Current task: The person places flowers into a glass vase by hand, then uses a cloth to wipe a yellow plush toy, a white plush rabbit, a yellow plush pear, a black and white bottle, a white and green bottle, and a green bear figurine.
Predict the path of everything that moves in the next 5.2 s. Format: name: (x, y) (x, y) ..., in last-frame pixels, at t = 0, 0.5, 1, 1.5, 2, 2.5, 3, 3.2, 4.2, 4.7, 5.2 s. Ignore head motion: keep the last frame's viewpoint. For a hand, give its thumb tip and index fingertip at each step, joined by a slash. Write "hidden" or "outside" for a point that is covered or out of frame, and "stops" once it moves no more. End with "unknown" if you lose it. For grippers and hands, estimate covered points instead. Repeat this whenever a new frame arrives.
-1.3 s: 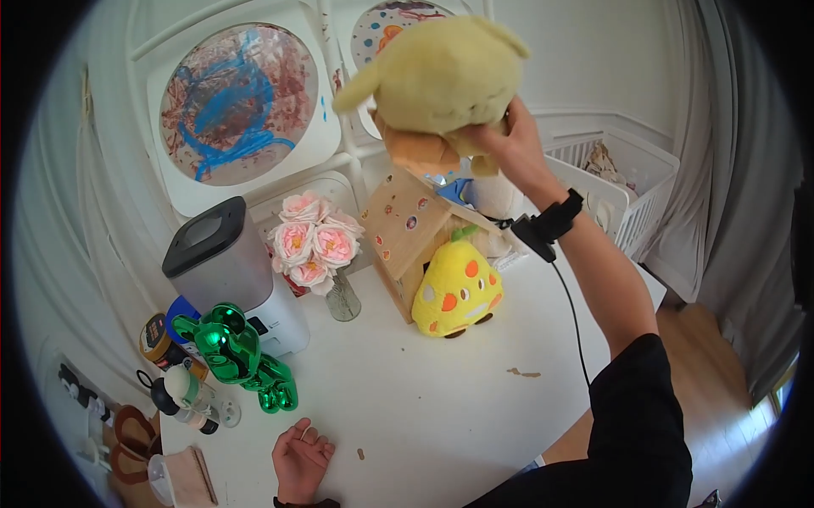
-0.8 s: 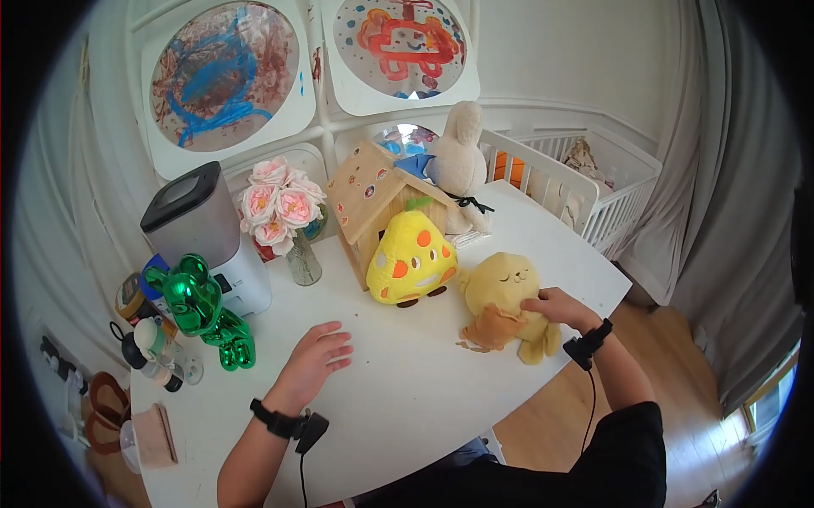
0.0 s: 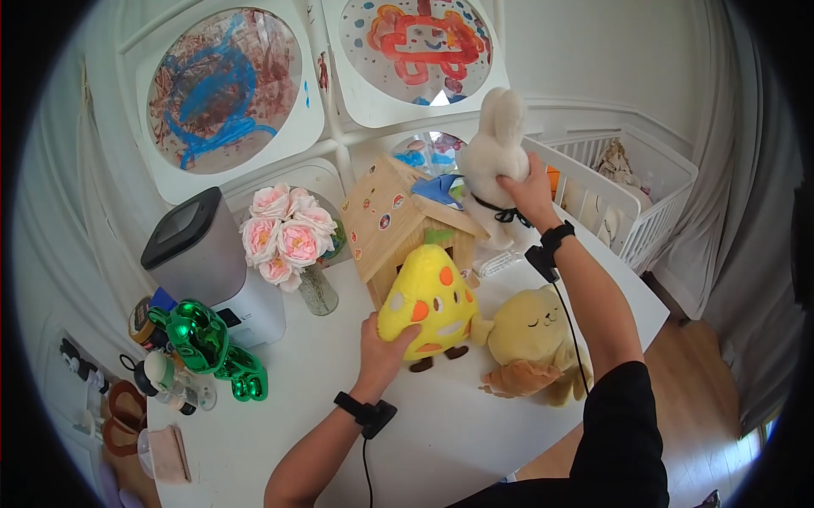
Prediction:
white plush rabbit: (496, 171) (564, 276) (576, 274) stops
yellow spotted plush pear: (429, 305) (449, 407) (448, 415) (448, 415) (448, 415) (448, 415) (478, 371) (480, 369) stops
bunch of pink roses: (287, 236) (287, 236) (287, 236) (288, 234) (274, 265) (252, 286) (237, 311) (232, 302) (215, 442) (356, 408) (382, 356)
clear glass vase: (318, 292) (318, 292) (318, 292) (315, 297) (316, 337) (319, 373) (277, 363) stops
left hand: (414, 328)/(393, 316) (412, 393)/(407, 389) (298, 345)/(285, 328) (297, 319)/(283, 303) (302, 307)/(292, 284) (303, 331)/(292, 314) (273, 355)/(268, 346) (249, 347)/(248, 344) (271, 466)/(262, 453) (351, 460)/(347, 443) (351, 409)/(355, 407)
right hand: (500, 179)/(518, 153) (563, 290)/(557, 256) (342, 364)/(327, 337) (294, 292)/(288, 254) (273, 320)/(271, 284) (262, 374)/(259, 314) (468, 429)/(429, 404) (437, 437)/(405, 411) (288, 399)/(278, 368) (363, 443)/(358, 423) (374, 397)/(377, 364)

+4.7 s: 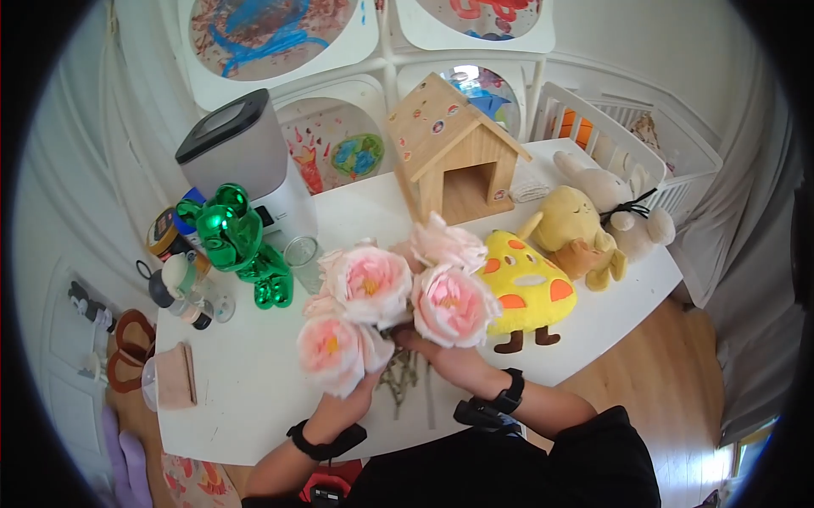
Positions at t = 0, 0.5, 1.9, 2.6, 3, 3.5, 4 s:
bunch of pink roses: (397, 302) (426, 252) (404, 245) stops
single pink rose: hidden (345, 306) (305, 302) stops
white and green bottle: (197, 286) (197, 286) (197, 286) (194, 290) (187, 390) (203, 386) (203, 385)
shiny green bear figurine: (239, 243) (239, 243) (239, 243) (239, 243) (239, 243) (239, 243) (231, 265)
left hand: (385, 362)/(380, 344) (386, 310)/(387, 311) (162, 298)/(133, 287) (176, 299)/(154, 285) (188, 300)/(167, 273) (134, 351)/(125, 334) (159, 378)/(167, 365)
right hand: (400, 342)/(396, 320) (416, 293)/(420, 260) (328, 307)/(313, 288) (181, 311)/(171, 267) (201, 399)/(164, 373) (212, 217)/(215, 183) (204, 217)/(207, 212)

